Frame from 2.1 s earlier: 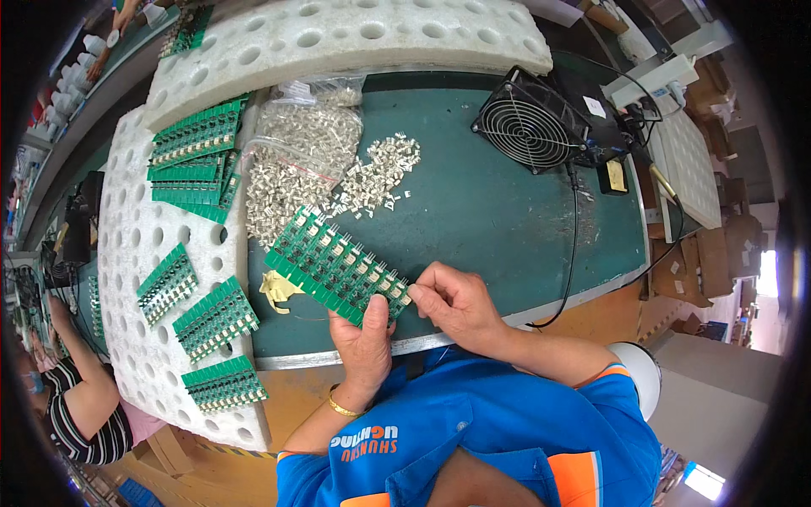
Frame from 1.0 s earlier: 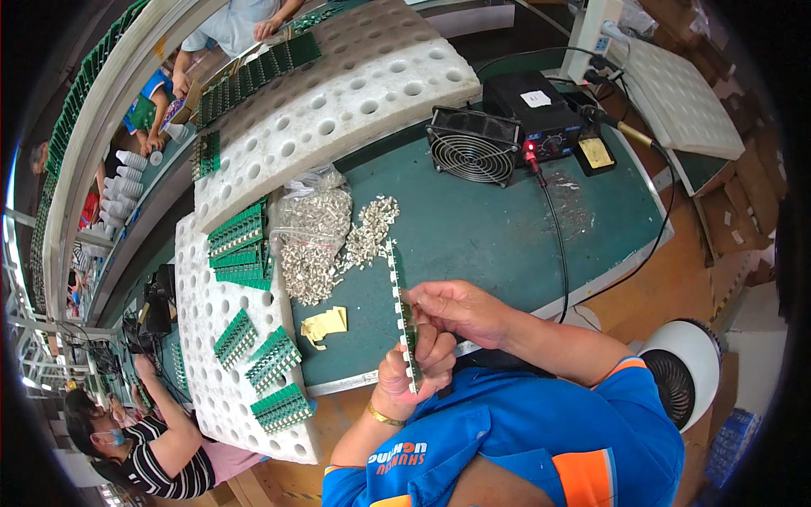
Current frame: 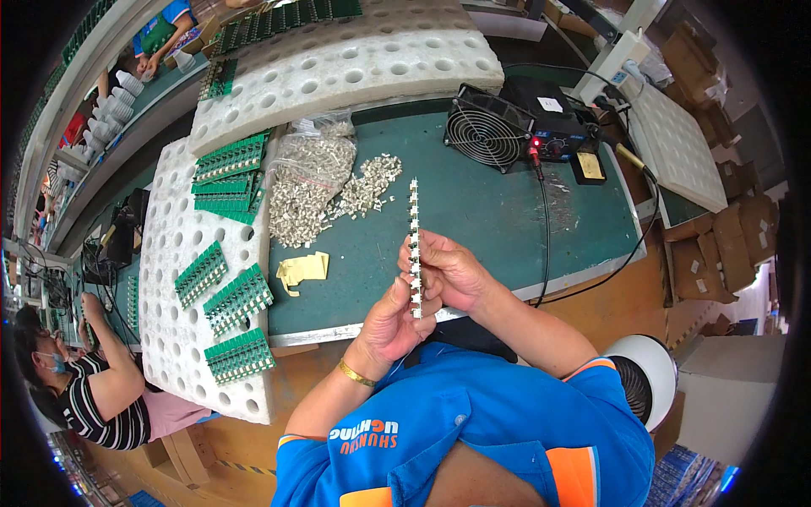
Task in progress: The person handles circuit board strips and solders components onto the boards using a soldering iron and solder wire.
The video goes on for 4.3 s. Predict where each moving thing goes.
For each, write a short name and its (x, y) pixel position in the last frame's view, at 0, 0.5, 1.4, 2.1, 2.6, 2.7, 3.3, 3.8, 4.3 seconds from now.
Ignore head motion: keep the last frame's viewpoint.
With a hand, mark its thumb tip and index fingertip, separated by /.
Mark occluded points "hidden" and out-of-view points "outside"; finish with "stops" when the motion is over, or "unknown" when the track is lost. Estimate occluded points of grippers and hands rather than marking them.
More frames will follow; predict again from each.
green circuit board strip: (414, 248) (424, 250) (465, 232) stops
green circuit board strip: (237, 300) (237, 300) (237, 300) (237, 300) (237, 300) (237, 300) (237, 303) (237, 295) (342, 286)
thin solder wire: hidden hidden hidden (352, 283) (354, 310) (354, 315) (356, 344) (361, 337) (377, 362)
left hand: (390, 273)/(425, 284) (397, 279)/(435, 280) (394, 286)/(407, 282) (393, 289)/(406, 283) (413, 299)/(420, 297) (409, 314)/(416, 309) (338, 360)/(345, 356) (337, 351)/(344, 347) (311, 332)/(289, 302)
right hand: (418, 236)/(407, 249) (434, 233)/(421, 249) (480, 217)/(482, 226) (484, 219)/(490, 222) (498, 220)/(502, 222) (484, 222)/(487, 223) (282, 290)/(268, 283) (279, 285)/(270, 279) (391, 255)/(386, 237)

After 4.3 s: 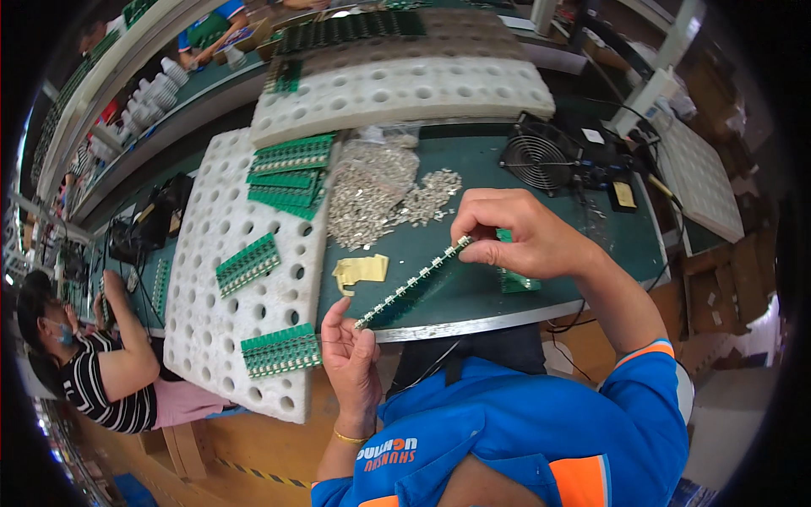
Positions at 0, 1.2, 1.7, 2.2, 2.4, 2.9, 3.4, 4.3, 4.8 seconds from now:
green circuit board strip: (413, 284) (446, 277) (452, 272) (465, 269) stops
thin solder wire: (431, 364) (459, 358) (463, 353) (468, 340) (470, 342) (503, 316) (526, 294) (482, 217) (461, 230)
soldering iron with gold handle: (656, 181) (656, 181) (656, 181) (656, 181) (656, 181) (656, 181) (656, 181) (678, 207) (629, 233)
left hand: (369, 329)/(347, 299) (423, 313)/(429, 325) (435, 317)/(441, 324) (444, 334)/(455, 331) (441, 337)/(452, 330) (481, 322)/(500, 350) (511, 311)/(515, 331) (454, 231)/(455, 230) (462, 231)/(460, 228)
right hand: (467, 256)/(465, 239) (461, 224)/(459, 214) (478, 305)/(472, 318) (477, 309)/(473, 318) (479, 314)/(472, 311) (503, 333)/(498, 328) (547, 273)/(542, 292) (667, 195)/(664, 194) (628, 250)/(625, 243)

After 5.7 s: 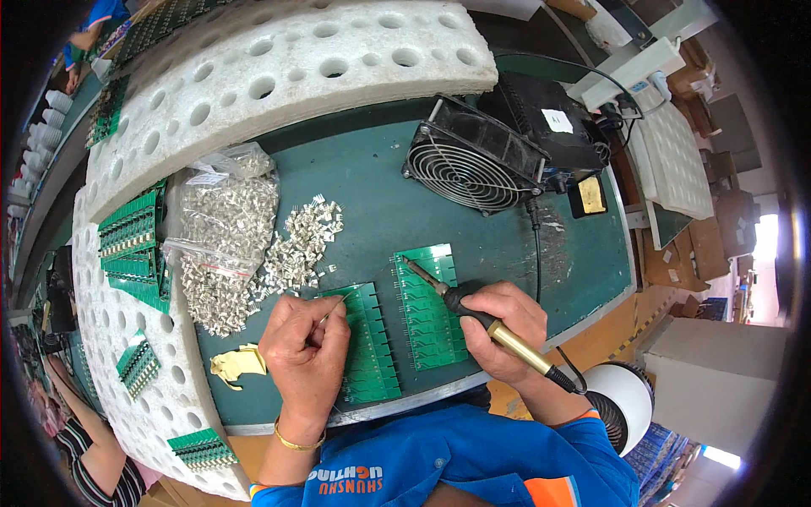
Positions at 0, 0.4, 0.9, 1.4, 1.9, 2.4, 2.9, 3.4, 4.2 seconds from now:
soldering iron with gold handle: (488, 323) (483, 321) (479, 321) (477, 325) (469, 335) (469, 339) (469, 338) (476, 337) (478, 338)
right hand: (458, 316)/(469, 300) (456, 315)/(464, 298) (454, 315)/(461, 301) (453, 318)/(459, 304) (448, 329)/(454, 312) (449, 333)/(455, 316) (449, 334)/(456, 317) (454, 333)/(462, 317) (458, 334)/(463, 318)

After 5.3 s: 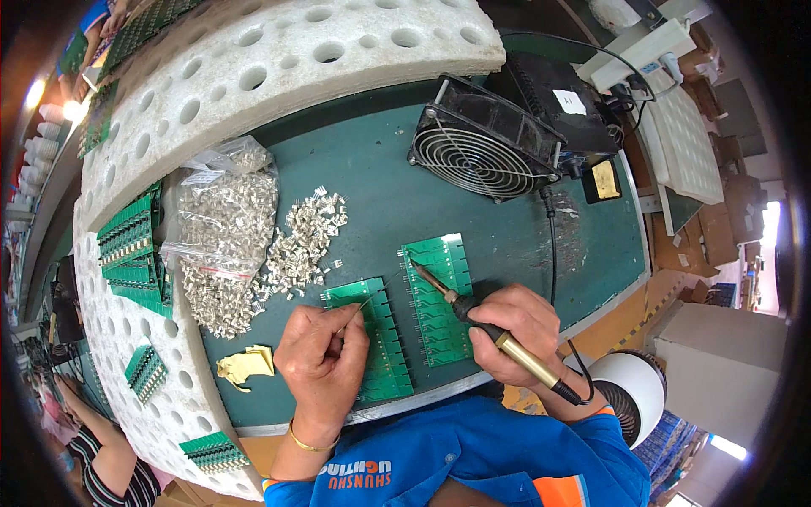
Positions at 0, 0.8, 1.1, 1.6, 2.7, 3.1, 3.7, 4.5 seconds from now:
thin solder wire: (362, 304) (367, 303) (366, 304) (369, 305) (371, 306) (371, 310) (374, 309) (382, 308)
soldering iron with gold handle: hidden (496, 332) (490, 340) (486, 349) (497, 351) stops
left hand: (354, 318)/(352, 306) (358, 317)/(358, 306) (358, 319)/(357, 305) (360, 319)/(359, 306) (360, 322)/(359, 309) (359, 324)/(361, 316) (361, 324)/(362, 316) (367, 326)/(369, 315)

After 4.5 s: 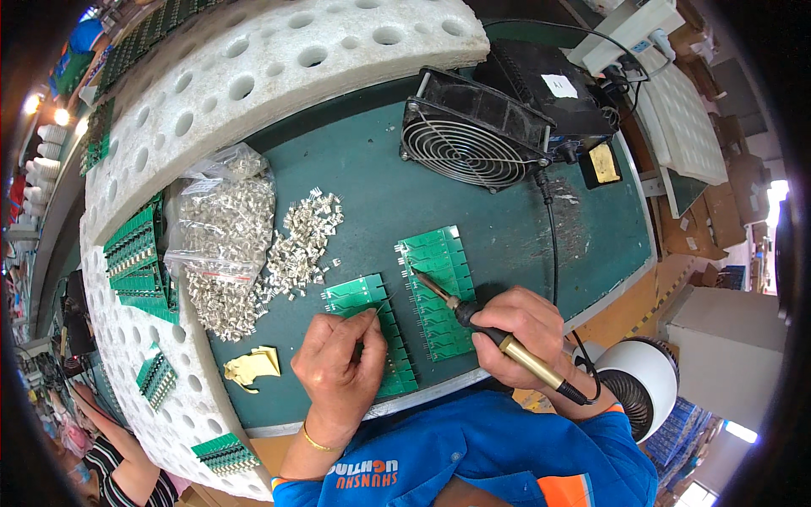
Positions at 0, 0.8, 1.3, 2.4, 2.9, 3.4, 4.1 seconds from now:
soldering iron with gold handle: (498, 336) (484, 353) (485, 356) (491, 351) stops
right hand: (475, 332)/(478, 316) (462, 346)/(470, 332) (464, 348)/(471, 337) (470, 344)/(477, 330) stops

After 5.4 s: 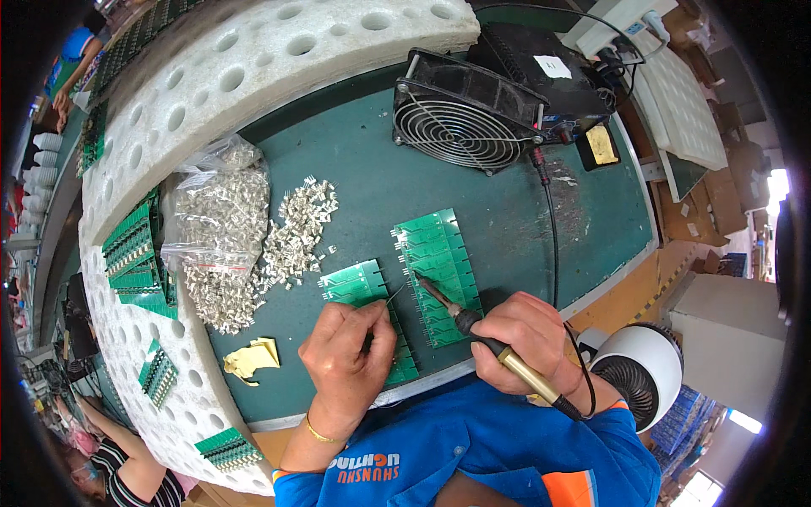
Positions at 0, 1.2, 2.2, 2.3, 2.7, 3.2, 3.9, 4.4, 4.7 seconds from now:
left hand: (379, 314)/(381, 304) (378, 314)/(380, 305) (375, 324)/(377, 320) (378, 323)/(380, 319) (379, 320)/(381, 314) (383, 320)/(386, 314) (391, 319)/(393, 317) stops

